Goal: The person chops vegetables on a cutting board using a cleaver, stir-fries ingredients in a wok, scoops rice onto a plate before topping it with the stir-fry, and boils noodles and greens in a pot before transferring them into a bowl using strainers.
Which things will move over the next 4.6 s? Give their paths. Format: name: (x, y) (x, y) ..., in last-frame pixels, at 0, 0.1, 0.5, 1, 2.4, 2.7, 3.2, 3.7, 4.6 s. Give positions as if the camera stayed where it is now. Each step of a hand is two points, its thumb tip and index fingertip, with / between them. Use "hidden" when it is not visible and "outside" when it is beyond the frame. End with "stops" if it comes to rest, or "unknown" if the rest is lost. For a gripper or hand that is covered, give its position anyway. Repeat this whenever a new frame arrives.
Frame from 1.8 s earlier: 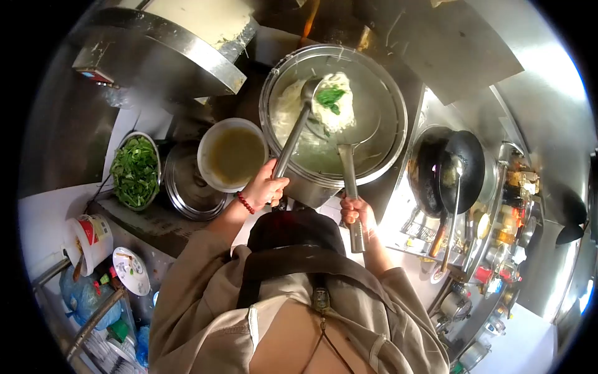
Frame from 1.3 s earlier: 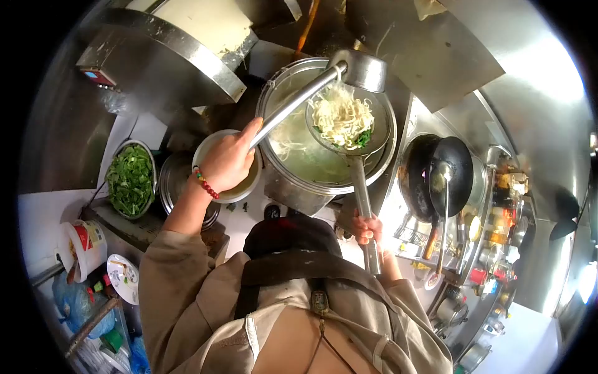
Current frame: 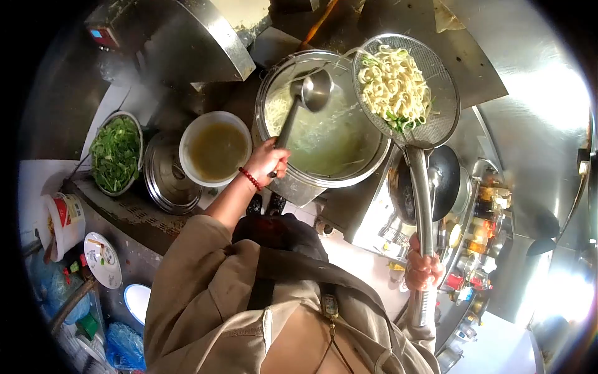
long-handled steel ladle: (295, 110) (311, 115) (325, 114) (389, 176) outside (159, 369) (168, 373) outside (168, 266)
long-handled mesh strainer: (414, 150) (407, 152) (373, 181) (364, 209) (244, 343) (189, 369) outside (175, 372) (367, 144)
bunch of noodles with leafy greens: (394, 90) (388, 93) (354, 136) (333, 151) (187, 283) (144, 303) (151, 319) (147, 315) (147, 315)
left hand: (287, 150)/(290, 142) (291, 147)/(297, 144) (296, 185)/(300, 156) (318, 241)/(342, 209) outside (200, 373)/(188, 373) outside outside (225, 327)/(213, 313)
right hand: (433, 260)/(418, 243) (428, 255)/(414, 238) (387, 243)/(376, 234) (368, 246)/(369, 246) (316, 363)/(303, 358) outside/(237, 373) outside outside/(219, 370) (374, 195)/(381, 188)

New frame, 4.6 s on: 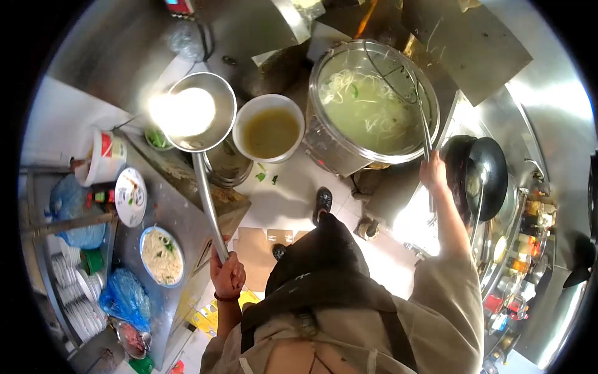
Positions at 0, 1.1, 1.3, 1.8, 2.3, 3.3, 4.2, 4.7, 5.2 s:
long-handled steel ladle: (200, 165) (264, 141) (270, 137) (258, 134) (252, 133) (247, 134) (273, 104) (304, 93) (334, 83)
long-handled mesh strainer: (419, 108) (345, 107) (345, 109) (418, 103) (413, 125) (379, 145) (384, 125) (380, 127) (383, 107)
smaller bunch of white noodles: (355, 91) (355, 91) (355, 91) (355, 91) (355, 91) (355, 91) (355, 91) (379, 106) (374, 95)
left hand: (232, 257)/(225, 238) (268, 160)/(267, 162) (263, 152)/(261, 154) (245, 164)/(251, 163) (239, 166)/(246, 163) (235, 177)/(242, 171) (250, 158)/(256, 151) (270, 150)/(279, 141) (304, 124)/(308, 120)
right hand: (424, 160)/(431, 155) (356, 122)/(357, 127) (361, 119)/(358, 122) (428, 131)/(430, 132) (416, 153)/(421, 153) (374, 142)/(371, 143) (377, 134)/(380, 136) (374, 134)/(374, 136) (377, 129)/(376, 131)

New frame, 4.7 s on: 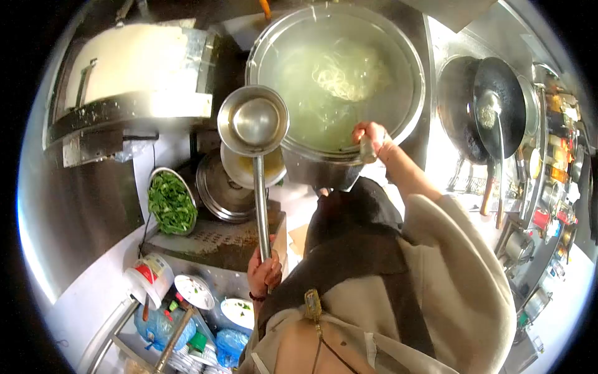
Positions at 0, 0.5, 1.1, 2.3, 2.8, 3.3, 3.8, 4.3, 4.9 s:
long-handled steel ladle: (259, 168) (279, 140) (272, 135) (298, 123) (282, 100) (292, 95) (295, 113) (279, 134) (290, 125)
long-handled mesh strainer: (361, 117) (351, 95) (370, 106) (407, 97) (320, 116) (345, 93) (359, 106) (389, 128) (401, 94)
smaller bunch of white noodles: (348, 73) (336, 66) (342, 57) (315, 83) (293, 64) (302, 63) (319, 66) (326, 81) (309, 80)
left hand: (270, 259)/(271, 237) (280, 228)/(282, 207) (273, 217)/(276, 197) (304, 164)/(302, 157) (285, 157)/(289, 142) (293, 148)/(299, 135) (288, 178)/(293, 164) (286, 181)/(288, 170) (298, 169)/(299, 160)
right hand: (358, 128)/(359, 132) (358, 128)/(358, 130) (383, 173)/(380, 161) (410, 140)/(408, 146) (329, 128)/(324, 131) (348, 118)/(348, 118) (378, 171)/(374, 162) (397, 207)/(399, 196) (414, 153)/(417, 159)

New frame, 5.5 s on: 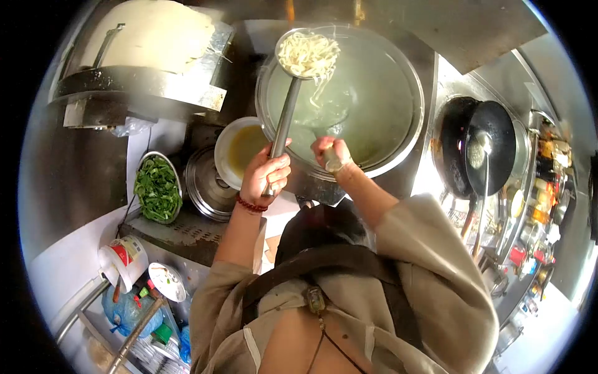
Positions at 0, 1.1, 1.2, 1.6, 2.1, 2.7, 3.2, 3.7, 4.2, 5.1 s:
long-handled steel ladle: (292, 93) (314, 83) (315, 82) (322, 87) (296, 128) (260, 165) (289, 240) (287, 286) (240, 329) (163, 332)
long-handled mesh strainer: (326, 135) (337, 135) (356, 136) (350, 116) (351, 148) (342, 195) (359, 219) (349, 242) (338, 245) (184, 353)
smaller bunch of white noodles: (308, 55) (333, 45) (335, 44) (347, 49) (339, 100) (333, 155) (344, 187) (327, 222) (318, 229) (172, 351)
left hand: (282, 158)/(289, 141) (297, 150)/(305, 135) (297, 150)/(305, 135) (296, 157)/(307, 141) (276, 202)/(281, 181) (237, 243)/(226, 216) (279, 272)/(272, 252) (289, 302)/(289, 291) (256, 334)/(243, 326) (195, 341)/(182, 337)
right hand: (328, 141)/(324, 140) (352, 144)/(355, 147) (365, 144)/(364, 143) (347, 145)/(350, 148) (354, 211)/(351, 203) (354, 252)/(349, 246) (372, 257)/(366, 252) (368, 254)/(359, 256) (351, 253)/(353, 258) (213, 362)/(213, 359)

